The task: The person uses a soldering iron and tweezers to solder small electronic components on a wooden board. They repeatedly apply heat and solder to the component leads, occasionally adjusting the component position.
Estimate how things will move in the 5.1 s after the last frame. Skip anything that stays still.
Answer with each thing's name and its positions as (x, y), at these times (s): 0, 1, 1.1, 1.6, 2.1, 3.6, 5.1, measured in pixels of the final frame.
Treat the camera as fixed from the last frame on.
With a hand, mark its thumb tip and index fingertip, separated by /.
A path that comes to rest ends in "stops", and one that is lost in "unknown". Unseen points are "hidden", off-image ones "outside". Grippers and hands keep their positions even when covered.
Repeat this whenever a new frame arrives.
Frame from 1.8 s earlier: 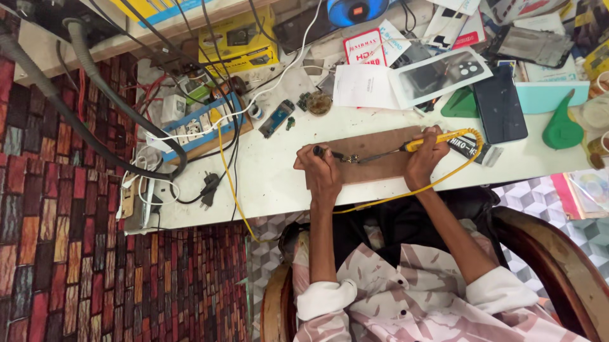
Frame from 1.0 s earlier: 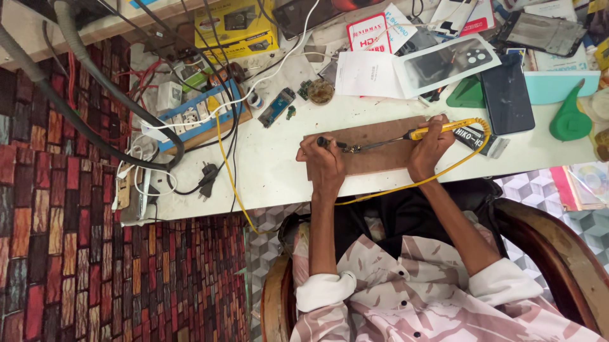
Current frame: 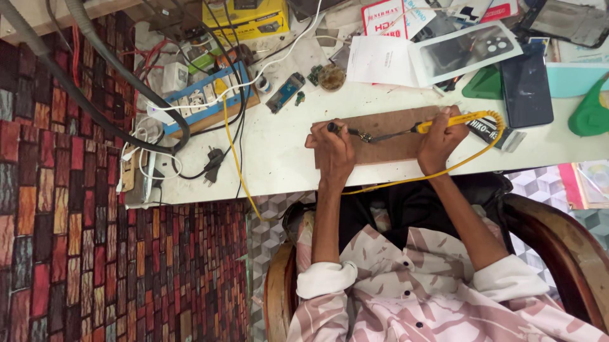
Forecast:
yellow soldering iron: (423, 127) (328, 97) (314, 107) (290, 115) (285, 110) (273, 103) (301, 123)
black tweezers: (345, 130) (240, 106) (226, 117) (207, 122) (201, 119) (205, 105) (229, 121)
small electronic component: (365, 138) (365, 138) (365, 138) (227, 118) (234, 119) stops
left hand: (347, 128)/(342, 124) (239, 105)/(233, 102) (226, 119)/(220, 117) (203, 123)/(203, 121) (198, 119)/(198, 114) (203, 101)/(203, 98) (230, 120)/(225, 121)
right hand: (446, 109)/(436, 127) (350, 82)/(340, 90) (334, 94)/(324, 102) (308, 105)/(300, 111) (299, 100)/(293, 106) (289, 88)/(280, 100) (318, 107)/(310, 118)

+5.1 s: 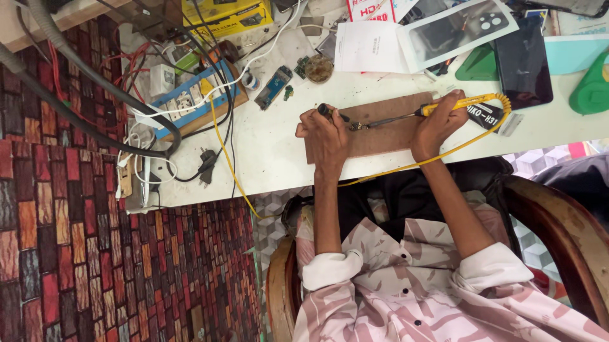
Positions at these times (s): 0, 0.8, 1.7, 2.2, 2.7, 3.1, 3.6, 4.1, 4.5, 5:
yellow soldering iron: (426, 111) (427, 104) (409, 93) (402, 92) (376, 86) (378, 82) (375, 76) (359, 64) (353, 72) (364, 79)
black tweezers: (337, 115) (337, 107) (328, 97) (326, 96) (326, 94) (324, 90) (323, 89) (324, 88) (323, 86) (316, 88)
left hand: (339, 113)/(332, 114) (340, 103)/(332, 105) (332, 95)/(325, 98) (331, 95)/(325, 97) (330, 93)/(323, 94) (327, 88)/(319, 90) (325, 87)/(317, 88) (327, 84)/(318, 86) (327, 84)/(317, 84) (315, 89)/(305, 87)
right hand: (457, 91)/(439, 105) (456, 83)/(440, 98) (436, 73)/(419, 86) (426, 71)/(411, 87) (385, 59)/(383, 81) (393, 55)/(386, 73) (387, 49)/(380, 69) (345, 67)/(354, 66) (342, 84)/(356, 72) (352, 82)/(363, 83)

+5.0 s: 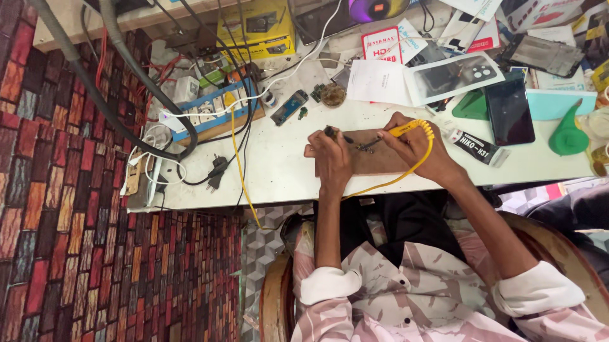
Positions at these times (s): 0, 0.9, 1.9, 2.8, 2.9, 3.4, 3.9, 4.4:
yellow soldering iron: (392, 134) (430, 122) (434, 131) (431, 136) (429, 137) (426, 141) (425, 144) (412, 154)
black tweezers: (340, 136) (336, 141) (323, 160) (326, 160) (325, 151) (317, 174) (318, 161) (327, 149)
small electronic component: (362, 148) (362, 148) (349, 152) (347, 159) (347, 160) (341, 162) (347, 161) (355, 152)
left hand: (339, 136)/(328, 134) (337, 139)/(330, 138) (325, 161)/(316, 159) (327, 162)/(316, 158) (327, 152)/(318, 149) (317, 173)/(307, 169) (317, 162)/(309, 159) (326, 143)/(320, 139)
right hand: (381, 136)/(391, 137) (442, 120)/(438, 120) (450, 128)/(440, 131) (447, 131)/(438, 137) (445, 132)/(436, 138) (442, 137)/(433, 143) (444, 139)/(433, 145) (440, 136)/(419, 149)

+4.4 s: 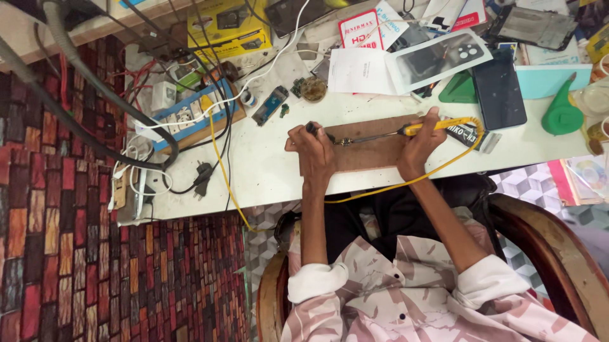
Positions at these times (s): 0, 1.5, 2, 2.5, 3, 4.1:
yellow soldering iron: (410, 130) (413, 123) (418, 118) (413, 117) (403, 71) (356, 79)
black tweezers: (323, 133) (330, 127) (333, 123) (333, 120) (332, 118) (327, 115)
left hand: (321, 127)/(316, 124) (333, 124)/(325, 123) (337, 123)/(330, 122) (336, 119)/(331, 120) (335, 117)/(331, 117) (328, 114)/(323, 114)
right hand: (439, 109)/(417, 125) (440, 102)/(419, 119) (443, 100)/(421, 115) (436, 98)/(420, 116) (415, 67)/(410, 73) (361, 79)/(357, 76)

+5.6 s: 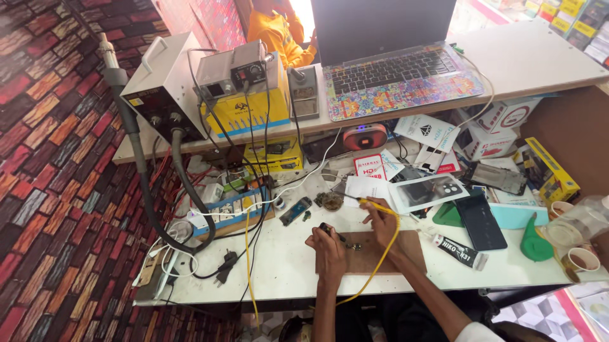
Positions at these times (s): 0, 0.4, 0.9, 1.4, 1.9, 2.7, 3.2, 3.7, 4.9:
yellow soldering iron: (365, 202) (399, 210) (396, 204) (403, 216) (409, 226) (405, 236) (404, 238) (390, 229) (371, 229)
right hand: (369, 204)/(366, 198) (404, 214)/(403, 208) (403, 210)/(400, 202) (415, 219)/(407, 216) (424, 216)/(418, 224) (420, 222)/(415, 234) (418, 226)/(416, 241) (395, 214)/(396, 225) (362, 235)/(369, 226)

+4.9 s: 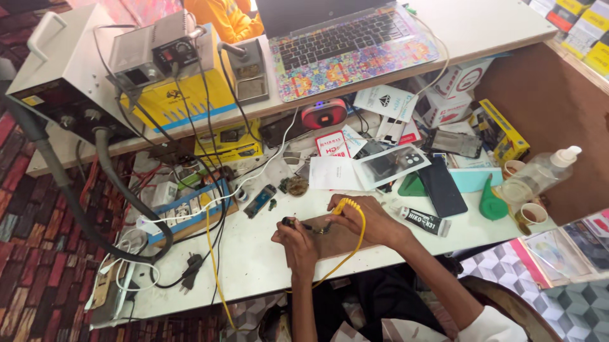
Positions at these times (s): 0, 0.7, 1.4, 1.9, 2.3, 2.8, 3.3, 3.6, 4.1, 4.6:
yellow soldering iron: (337, 212) (340, 214) (347, 220) (370, 191) (370, 193) (377, 213) (363, 203) (361, 198) (363, 196) (374, 198)
right hand: (328, 220)/(335, 209) (329, 221)/(346, 217) (339, 220)/(352, 221) (375, 193)/(375, 190) (373, 198)/(374, 193) (397, 200)/(387, 202) (369, 200)/(369, 199) (364, 200)/(364, 193) (368, 199)/(365, 192) (382, 192)/(375, 195)

